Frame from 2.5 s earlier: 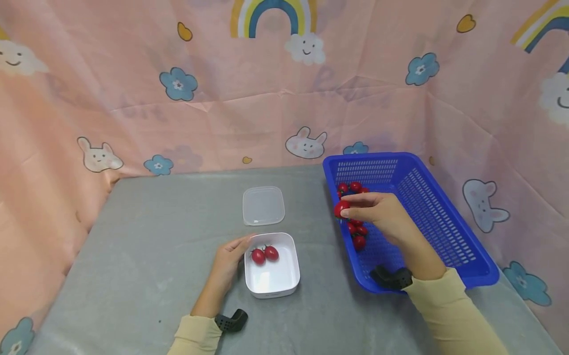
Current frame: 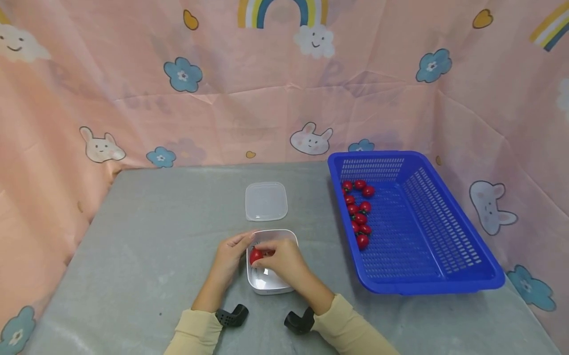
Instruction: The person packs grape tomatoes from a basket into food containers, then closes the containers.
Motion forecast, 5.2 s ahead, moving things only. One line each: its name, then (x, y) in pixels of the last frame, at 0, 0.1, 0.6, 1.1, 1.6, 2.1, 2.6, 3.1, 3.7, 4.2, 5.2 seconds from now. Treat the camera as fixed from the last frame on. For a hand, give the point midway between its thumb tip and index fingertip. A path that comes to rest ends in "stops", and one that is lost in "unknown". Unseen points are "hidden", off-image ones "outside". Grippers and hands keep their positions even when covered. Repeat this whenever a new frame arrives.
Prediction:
right hand: (263, 257) (263, 256) (266, 245) (292, 225) (321, 202) (346, 182) (362, 173) (375, 169) (380, 172) (381, 179) (375, 188)

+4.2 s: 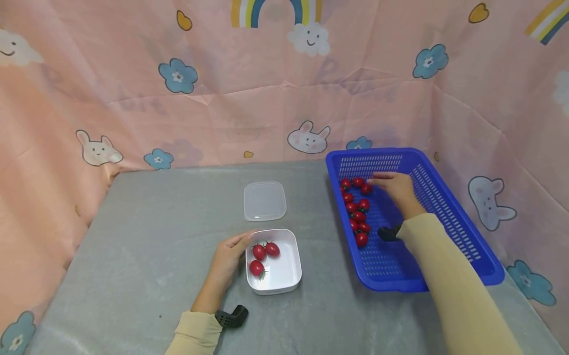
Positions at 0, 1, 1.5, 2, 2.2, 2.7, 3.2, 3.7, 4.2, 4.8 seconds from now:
red grape tomato: (366, 188) (366, 188) (367, 187) (356, 166) (348, 169) (325, 176) (309, 192) (293, 206) (278, 222) (269, 236)
right hand: (379, 177) (373, 185) (374, 184) (364, 161) (355, 164) (333, 170) (316, 188) (302, 201) (286, 216) (278, 230)

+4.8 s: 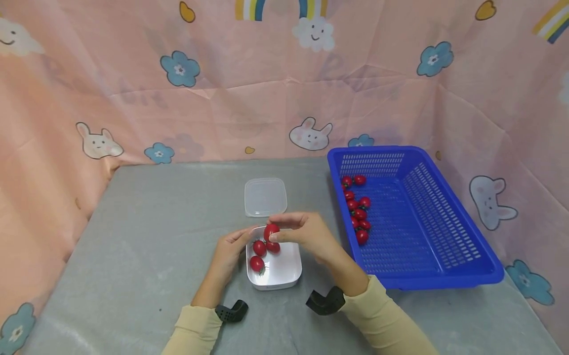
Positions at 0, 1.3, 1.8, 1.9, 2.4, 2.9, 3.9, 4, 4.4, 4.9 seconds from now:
red grape tomato: (271, 233) (267, 249) (267, 253) (267, 253) (268, 256) (272, 260) stops
right hand: (280, 227) (273, 246) (272, 251) (272, 251) (273, 251) (274, 242) (337, 170) (346, 161) (361, 153) (364, 158)

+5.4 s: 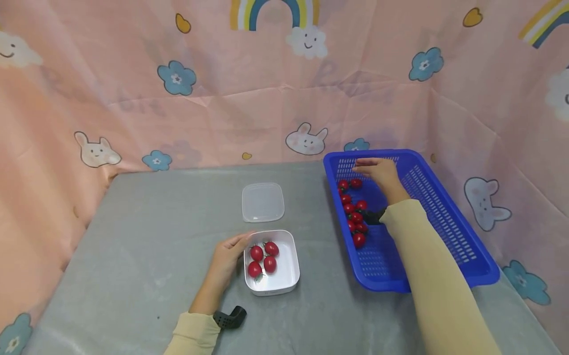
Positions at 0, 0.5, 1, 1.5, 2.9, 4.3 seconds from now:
red grape tomato: (356, 183) (356, 183) (356, 183) (354, 184) (329, 166) (297, 200)
right hand: (362, 164) (363, 172) (362, 175) (361, 182) (338, 161) (308, 195)

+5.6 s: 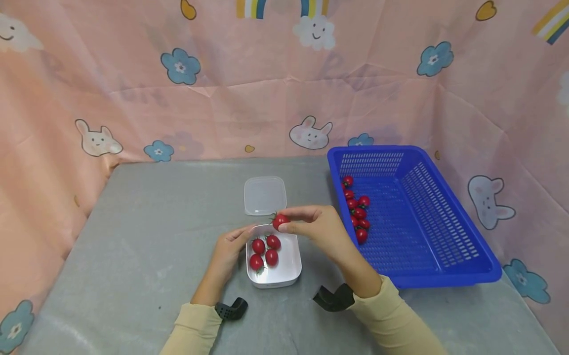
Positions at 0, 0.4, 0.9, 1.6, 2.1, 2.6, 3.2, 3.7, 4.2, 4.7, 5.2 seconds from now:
red grape tomato: (281, 222) (276, 230) (272, 236) (269, 241) stops
right hand: (289, 218) (284, 226) (278, 233) (275, 239) (275, 241) (275, 243) (283, 226) (299, 206) (329, 173) (352, 155) (360, 154)

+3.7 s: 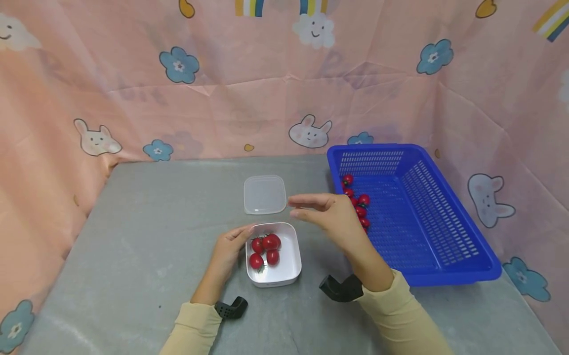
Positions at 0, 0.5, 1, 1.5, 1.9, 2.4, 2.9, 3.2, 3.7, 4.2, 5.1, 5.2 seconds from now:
red grape tomato: (348, 179) (348, 179) (348, 179) (348, 179) (348, 179) (348, 179) (348, 179) (348, 179) (347, 179) (348, 169) (337, 167) (334, 169)
right hand: (299, 205) (329, 171) (351, 154) (360, 153) (361, 157) (359, 166) (357, 171) (354, 176) (353, 178) (354, 167) (346, 164) (342, 165)

